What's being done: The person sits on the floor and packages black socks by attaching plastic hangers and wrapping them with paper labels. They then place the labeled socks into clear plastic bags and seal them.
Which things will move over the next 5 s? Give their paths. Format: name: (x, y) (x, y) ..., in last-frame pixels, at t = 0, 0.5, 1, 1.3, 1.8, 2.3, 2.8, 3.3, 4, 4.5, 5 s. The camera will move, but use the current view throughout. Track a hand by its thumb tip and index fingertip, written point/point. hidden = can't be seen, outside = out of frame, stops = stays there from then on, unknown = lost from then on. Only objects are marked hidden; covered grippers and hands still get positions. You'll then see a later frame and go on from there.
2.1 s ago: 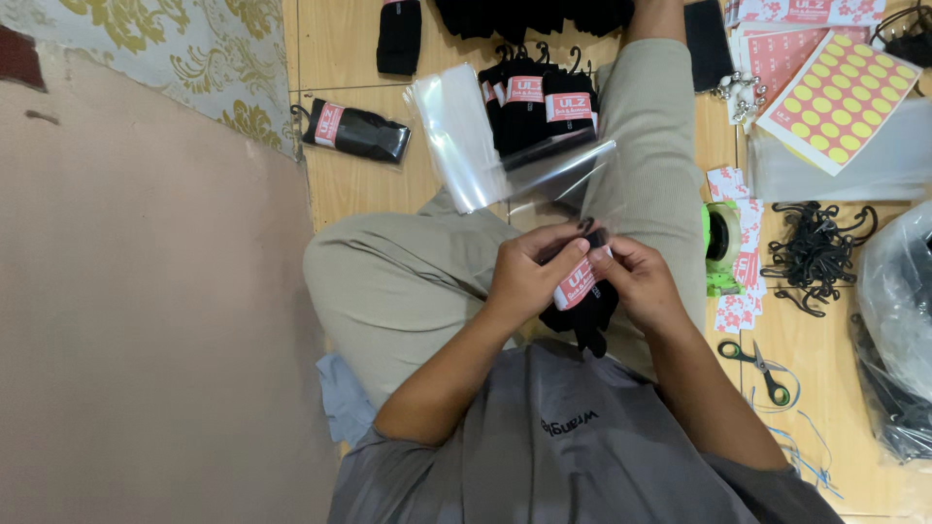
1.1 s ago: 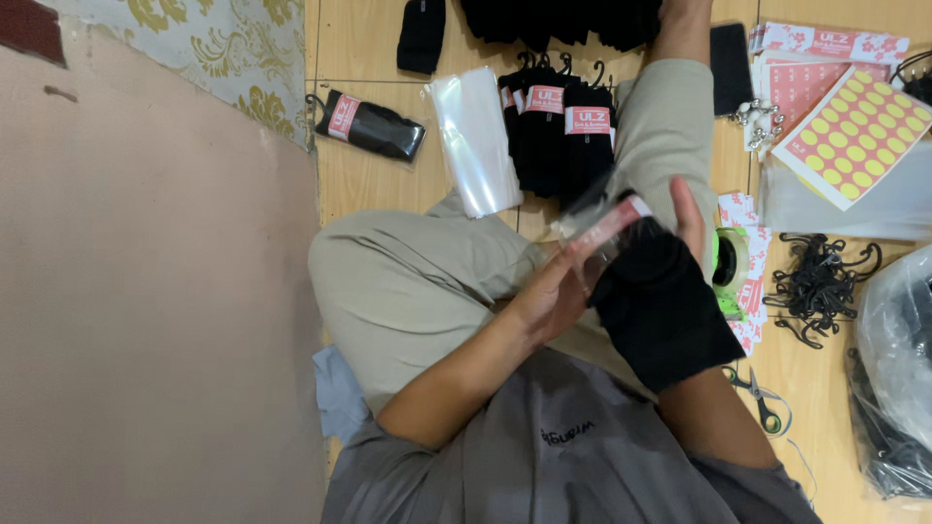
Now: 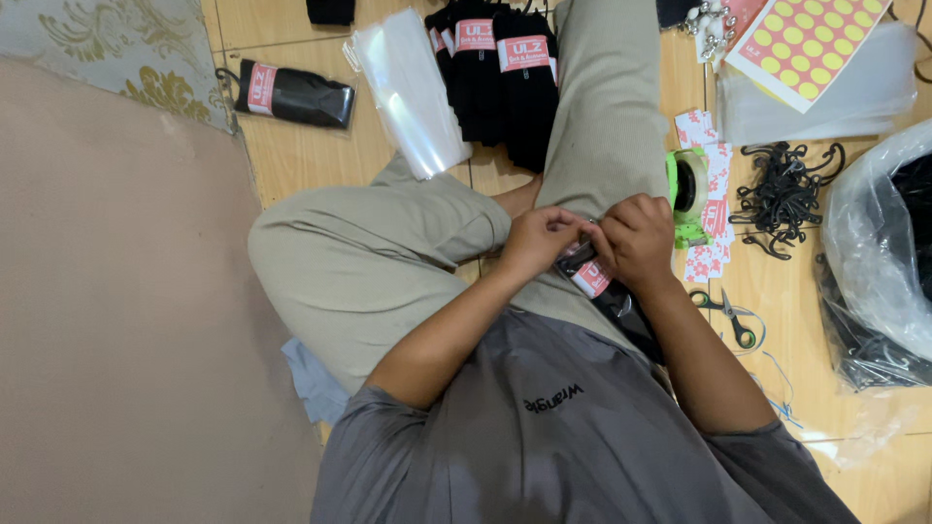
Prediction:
black sock pair with pink label and hanger: (604, 294) (602, 292) (579, 243) (653, 251) (642, 250) (633, 186) (641, 179) (304, 84) stops
black sock pair with pink label and hanger: (529, 87) (529, 87) (529, 87) (529, 87) (529, 87) (529, 87) (529, 87) (521, 85) (526, 74) (515, 231) (540, 229)
clear plastic bag: (604, 294) (602, 292) (579, 243) (653, 251) (642, 250) (633, 186) (641, 179) (304, 84) stops
clear plastic bag: hidden hidden hidden hidden hidden hidden hidden hidden (410, 81) (458, 116) (480, 151)
left hand: (581, 223)/(582, 217) (577, 217)/(574, 214) (498, 177)/(504, 176) (612, 288)/(601, 187) (620, 181)/(643, 176) (599, 165)/(573, 141) (615, 215)/(615, 152) (406, 117)/(396, 91) (400, 111)/(410, 117) (420, 119)/(438, 136) (469, 160)/(467, 162)
right hand: (587, 218)/(611, 235) (585, 212)/(606, 230) (636, 238)/(643, 218) (768, 258)/(746, 264) (683, 166)/(679, 167) (698, 214)/(707, 214) (689, 218)/(695, 188) (532, 70)/(547, 55) (530, 46)/(539, 42) (525, 218)/(542, 175) (536, 206)/(564, 137)

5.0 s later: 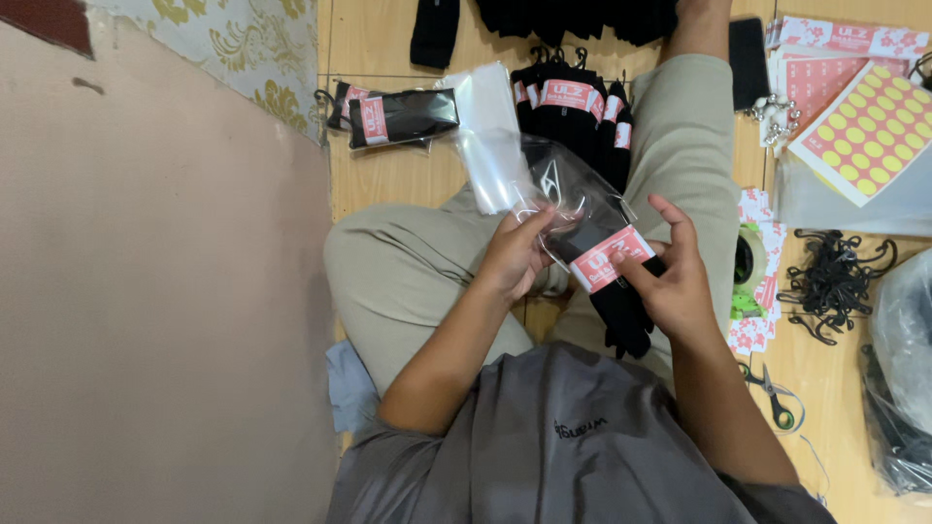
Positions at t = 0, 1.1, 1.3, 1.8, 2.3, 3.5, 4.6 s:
black sock pair with pink label and hanger: (615, 279) (617, 257) (667, 318) (678, 329) (669, 338) (792, 308) (770, 288)
clear plastic bag: (565, 201) (619, 254) (670, 311) (691, 323) (679, 334) (825, 308) (781, 286)
left hand: (554, 206)/(550, 209) (582, 218)/(620, 234) (645, 264)/(644, 265) (642, 268)/(646, 246) (637, 275)/(642, 266) (713, 256)/(752, 251) (702, 311)/(730, 257)
right hand: (616, 258)/(651, 200) (655, 306)/(659, 245) (735, 298)/(720, 292) (659, 267)/(680, 262) (650, 274)/(661, 284) (780, 241)/(774, 240) (717, 288)/(741, 253)

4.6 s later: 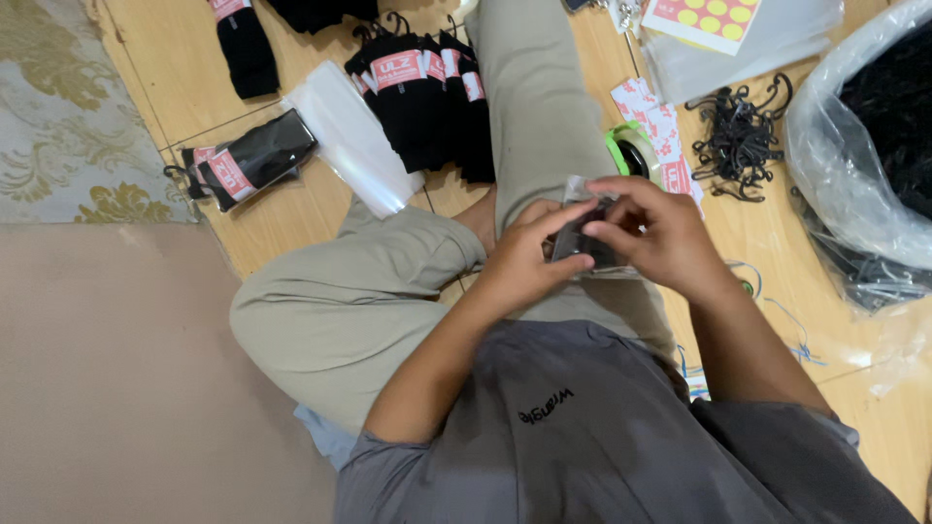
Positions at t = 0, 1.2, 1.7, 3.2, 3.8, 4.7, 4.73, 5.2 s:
black sock pair with pink label and hanger: (590, 237) (275, 212) stops
black sock pair with pink label and hanger: (408, 102) (463, 166) (512, 278) (520, 247) (493, 219) (567, 286) stops
clear plastic bag: (590, 237) (275, 212) stops
clear plastic bag: hidden (386, 151) (392, 216) (400, 195) (475, 223) (561, 288) stops
left hand: (583, 258)/(585, 195) (388, 171)/(387, 170) (358, 184)/(383, 201) (474, 202)/(471, 201) (471, 196)/(495, 193) (544, 220)/(543, 203) stops
right hand: (598, 223)/(606, 180) (475, 149)/(477, 72) (526, 275)/(538, 244) (553, 215)/(542, 194) (524, 230)/(517, 146) (546, 212)/(569, 222) stops

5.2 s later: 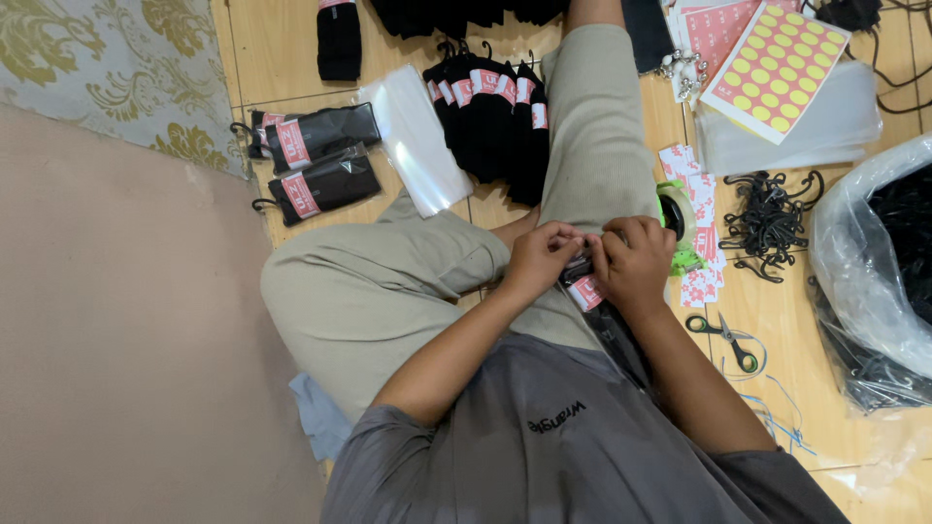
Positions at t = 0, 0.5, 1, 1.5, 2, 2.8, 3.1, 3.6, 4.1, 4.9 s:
black sock pair with pink label and hanger: (600, 309) (601, 309) (638, 265) (627, 272) (583, 288) (518, 209) (263, 80) stops
black sock pair with pink label and hanger: (533, 141) (533, 141) (533, 141) (533, 141) (533, 141) (533, 141) (533, 141) (533, 141) (531, 142) (614, 221)
clear plastic bag: (600, 309) (601, 309) (638, 265) (627, 272) (583, 288) (518, 209) (263, 80) stops
left hand: (579, 246)/(581, 237) (556, 224)/(555, 224) (622, 312)/(608, 213) (614, 219)/(640, 210) (591, 256)/(608, 228) (501, 232)/(505, 167) (481, 347)/(512, 271) (487, 266)/(507, 231) (411, 166)/(401, 158) (401, 161)/(393, 162)
right hand: (592, 234)/(606, 252) (591, 240)/(601, 227) (752, 285)/(736, 289) (678, 193)/(682, 194) (692, 241)/(697, 242) (631, 240)/(653, 188) (583, 223)/(585, 214) (583, 217)/(582, 211) (541, 145)/(545, 128) (600, 258)/(598, 211)

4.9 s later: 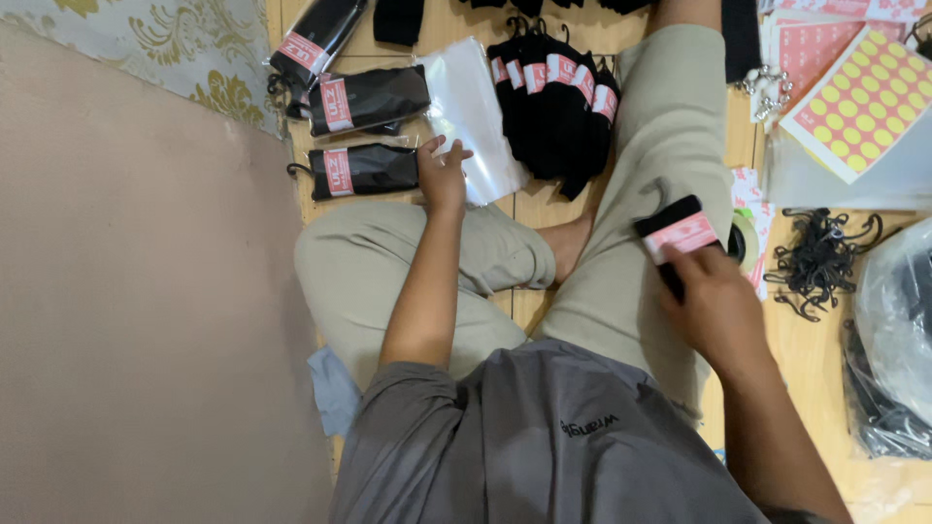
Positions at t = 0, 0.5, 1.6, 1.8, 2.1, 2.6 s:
black sock pair with pink label and hanger: (684, 250) (643, 287) (637, 261) (597, 242) (660, 320) (649, 334)
clear plastic bag: (469, 131) (529, 192) (594, 222) (598, 241) (654, 323) (656, 337)
left hand: (459, 148)/(447, 145) (507, 155)/(520, 181) (591, 220)/(608, 239) (591, 219)/(613, 230) (639, 257)/(635, 247) (646, 252)/(644, 246)
right hand: (668, 291)/(678, 242) (639, 288)/(671, 255) (634, 254)/(677, 186) (618, 281)/(644, 201) (754, 366)/(733, 374) (648, 271)/(665, 268)

